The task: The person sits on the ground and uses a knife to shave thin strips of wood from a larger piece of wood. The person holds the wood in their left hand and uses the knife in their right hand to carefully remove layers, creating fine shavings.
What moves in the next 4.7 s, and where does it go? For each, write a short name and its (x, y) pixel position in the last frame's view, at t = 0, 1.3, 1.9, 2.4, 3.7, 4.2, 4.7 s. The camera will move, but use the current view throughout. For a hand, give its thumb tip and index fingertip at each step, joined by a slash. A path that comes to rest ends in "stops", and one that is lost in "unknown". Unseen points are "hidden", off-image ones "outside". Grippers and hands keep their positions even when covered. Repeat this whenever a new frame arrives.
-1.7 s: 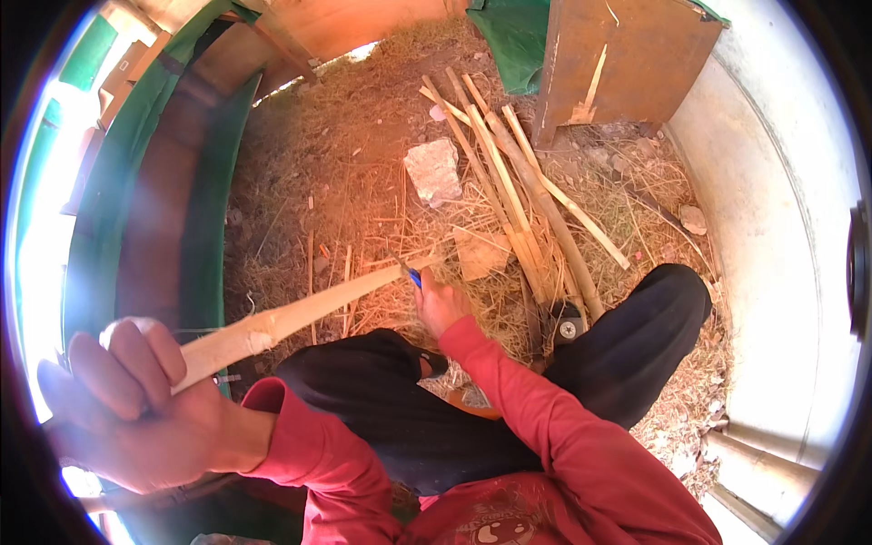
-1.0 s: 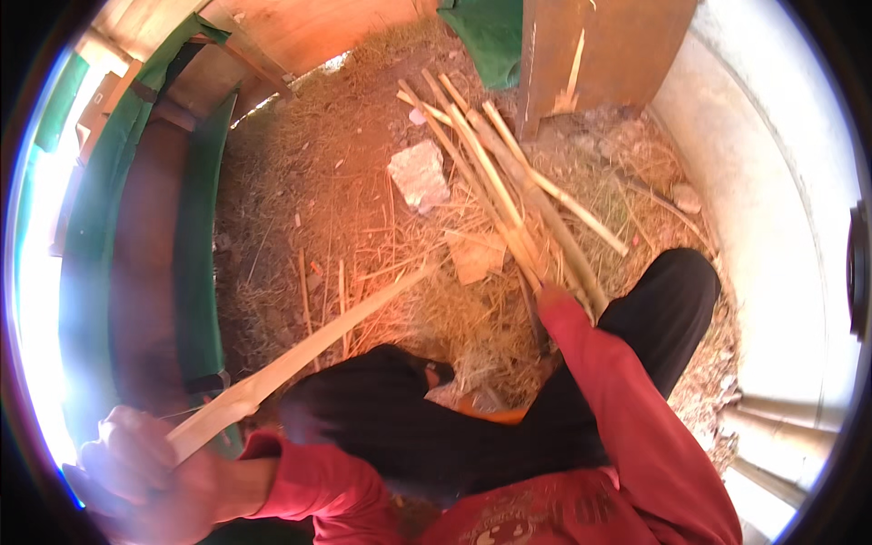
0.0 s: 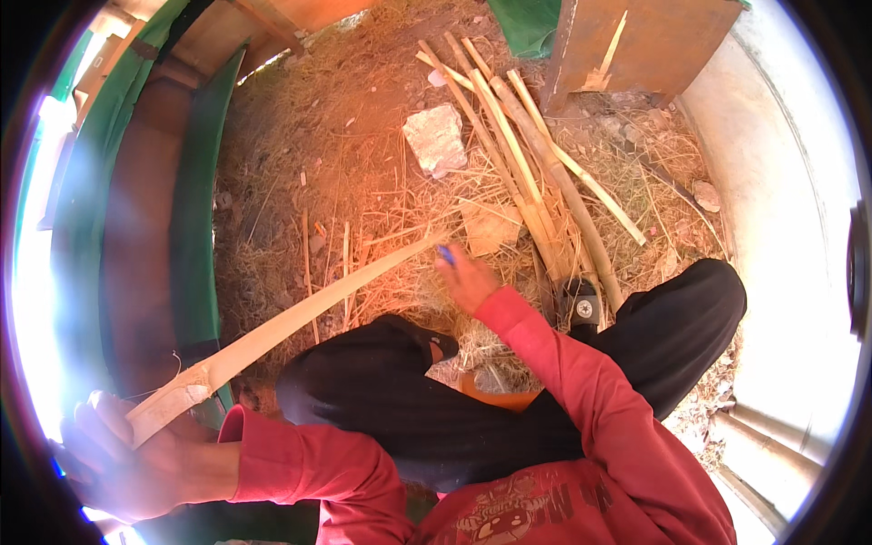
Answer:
long flat bamboo strip: (266, 338) (277, 356) (286, 359) (301, 362) hidden hidden (273, 331)
small blue-handled knife: (446, 253) (421, 268) (428, 263) (433, 260) (434, 261) (490, 316) (490, 316)
right hand: (439, 263)/(447, 253) (425, 280)/(432, 268) (501, 279)/(508, 275) (433, 268)/(439, 261) (437, 268)/(442, 260) (546, 326)/(560, 319) (535, 340)/(557, 314)

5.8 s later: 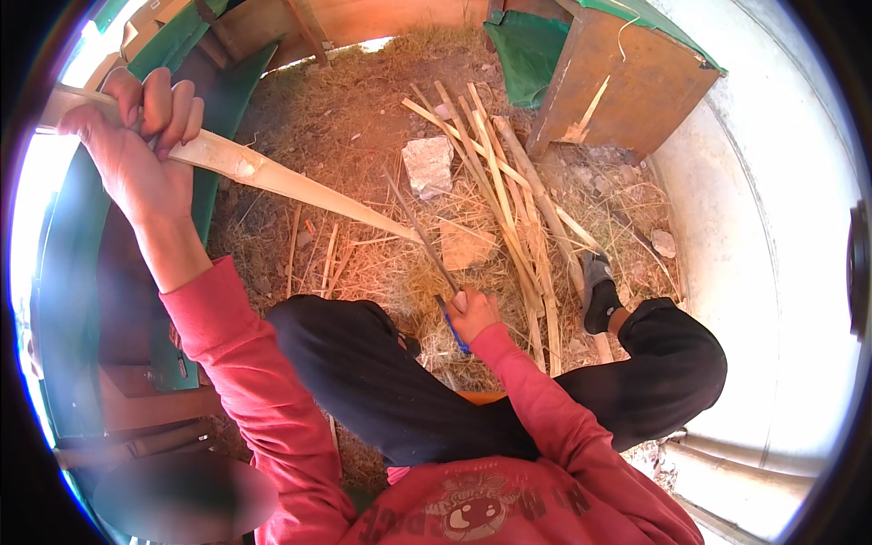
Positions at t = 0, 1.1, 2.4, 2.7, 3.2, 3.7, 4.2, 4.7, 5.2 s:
long flat bamboo strip: (252, 169) (287, 145) (285, 133) (288, 138) (286, 137) (272, 163) (283, 133) (304, 138) (276, 173)
long dark machete: (424, 238) (444, 253) hidden (432, 201) (447, 259) (424, 250) (432, 245) (453, 283) (425, 212)
right hand: (447, 301)/(459, 298) (451, 295)/(461, 298) (457, 302)/(464, 301) (435, 282)/(443, 278) (447, 306)/(456, 304) (435, 304)/(446, 298) (443, 293)/(447, 296) (455, 309)/(464, 306) (430, 297)/(442, 297)

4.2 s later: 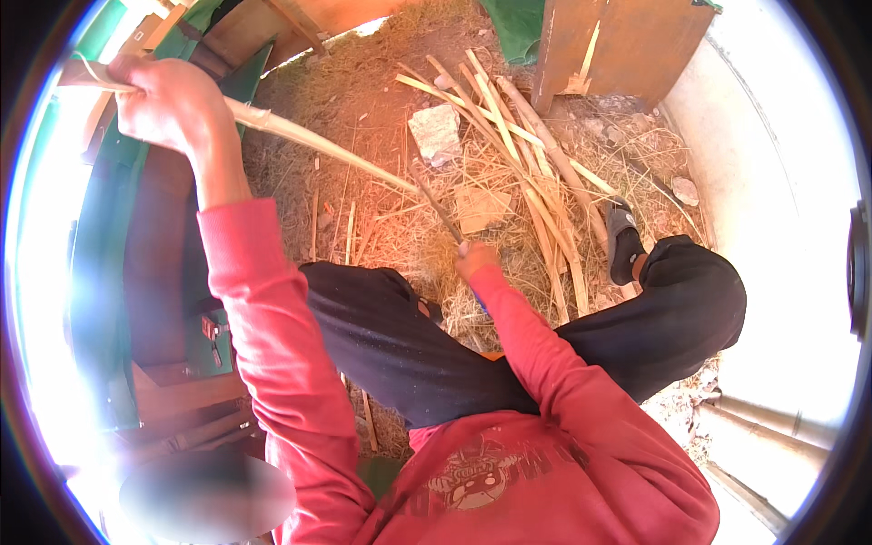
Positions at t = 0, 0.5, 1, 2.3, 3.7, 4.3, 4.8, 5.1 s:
long flat bamboo strip: (266, 121) (282, 121) (264, 156) (267, 182) (167, 151) (209, 210) (207, 218) (202, 223)
long dark machete: (439, 208) (465, 246) (426, 180) (455, 210) (438, 148) (282, 211) (277, 213) (272, 219)
left hand: (123, 66)/(174, 60) (122, 70)/(158, 64) (121, 112)/(142, 119) (115, 158)/(133, 154) unknown
right hand: (459, 257)/(464, 260) (473, 273)/(483, 269) (444, 261)/(457, 261) (457, 249)/(471, 251) (464, 244)/(480, 265) (362, 308)/(390, 308) stops

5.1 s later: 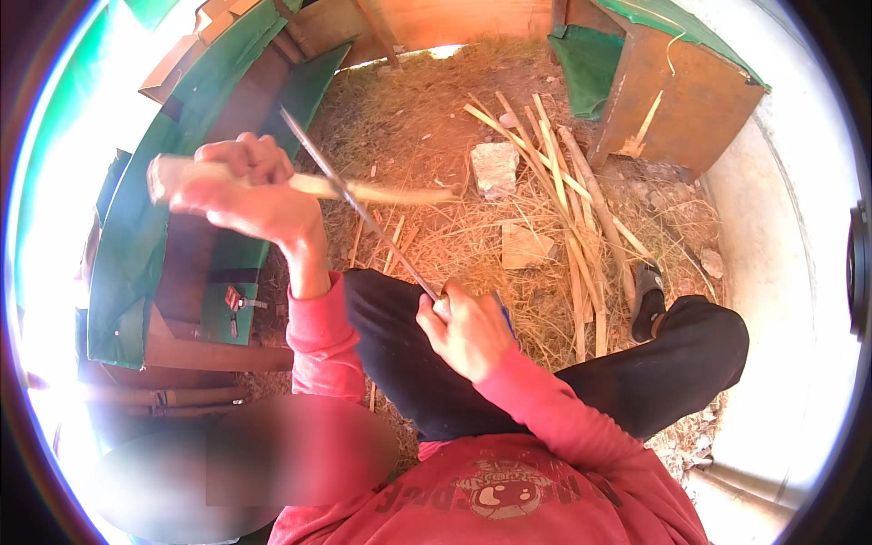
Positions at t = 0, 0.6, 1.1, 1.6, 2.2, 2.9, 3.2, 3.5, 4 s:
long flat bamboo strip: (311, 185) (308, 173) (306, 169) (299, 178) (309, 178) (306, 169) (312, 170) (307, 172) hidden
long dark machete: (357, 206) (361, 188) (365, 181) (358, 190) (483, 231) (370, 157) (371, 183) (418, 118) (387, 118)
left hand: (166, 214)/(234, 168) (167, 199)/(236, 165) (167, 203)/(238, 165) (171, 211)/(236, 167) (185, 213)/(251, 173) (183, 199)/(253, 163) (201, 185)/(267, 158) (191, 199)/(259, 163) unknown
right hand: (427, 304)/(449, 309) (428, 287)/(450, 294) (428, 281)/(447, 288) (424, 281)/(445, 293) (485, 276)/(499, 287) (432, 291)/(458, 297) (435, 275)/(456, 285) (445, 269)/(467, 282) (445, 256)/(467, 275)

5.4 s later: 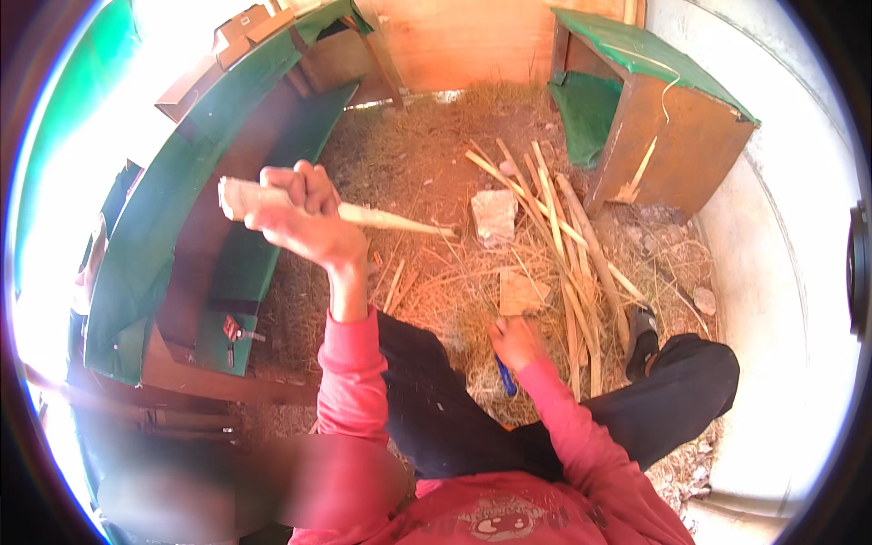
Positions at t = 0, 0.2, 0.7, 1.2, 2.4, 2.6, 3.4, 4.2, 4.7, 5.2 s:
long flat bamboo strip: (349, 213) (338, 217) (347, 229) (368, 237) (342, 338) (334, 355) (385, 360) (399, 348) (380, 350) (388, 347)
small blue-handled knife: (504, 371) (504, 371) (504, 371) (498, 363) (447, 271) (404, 335) (383, 412) (453, 328) (471, 299) (399, 385)
long dark machete: (477, 279) (434, 213) (514, 303) (549, 347) stops
left hand: (243, 222)/(297, 200) (225, 238)/(282, 207) (205, 269)/(268, 224) (209, 307)/(259, 237) (286, 393)/(272, 368) (298, 397)/(273, 379) (351, 406)/(320, 411) (348, 403)/(319, 408) (338, 406)/(306, 408) (341, 404)/(312, 407)
right hand: (483, 320)/(498, 331) (470, 325)/(487, 341) (509, 334)/(522, 340) (507, 360)/(521, 351) (470, 284)/(463, 279) (445, 324)/(443, 310) (403, 422)/(407, 397) (446, 331)/(458, 327) (477, 324)/(477, 315) (413, 391)/(422, 378)

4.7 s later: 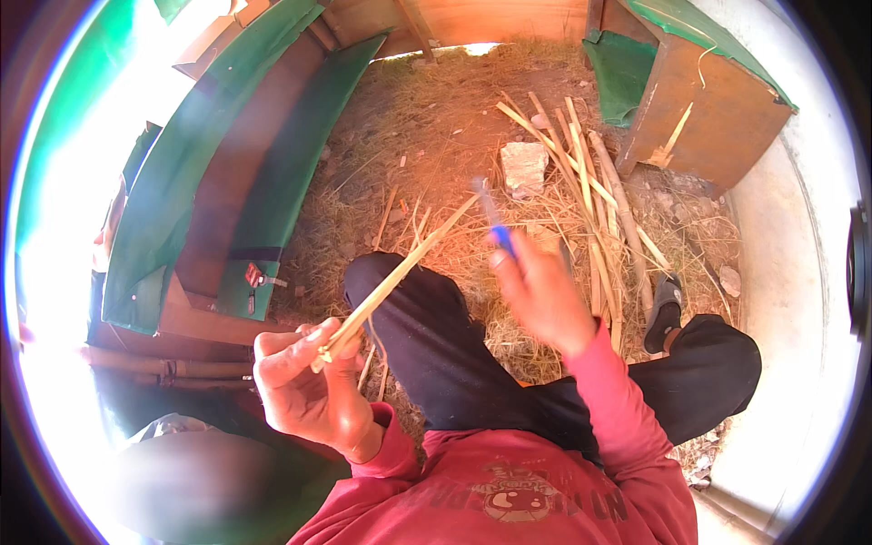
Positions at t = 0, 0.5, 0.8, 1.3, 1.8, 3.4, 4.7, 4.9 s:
long flat bamboo strip: (398, 275) (407, 272) (405, 268) (410, 268) (413, 272) (417, 278) (427, 271) (426, 273)
small blue-handled knife: (499, 233) (413, 309) (423, 300) (433, 272) (425, 295) (434, 294) (474, 276) (442, 285)
left hand: (348, 333)/(315, 331) (352, 331)/(321, 331) (344, 330)/(310, 329) (341, 336)/(307, 336) (344, 346)/(319, 349) (352, 360)/(328, 351) (353, 367)/(336, 361) (349, 365)/(334, 359)
right hand: (504, 266)/(504, 258) (431, 327)/(441, 314) (440, 313)/(450, 294) (453, 293)/(460, 271) (438, 317)/(448, 299) (457, 308)/(472, 302) (466, 299)/(483, 297) (447, 306)/(466, 301)

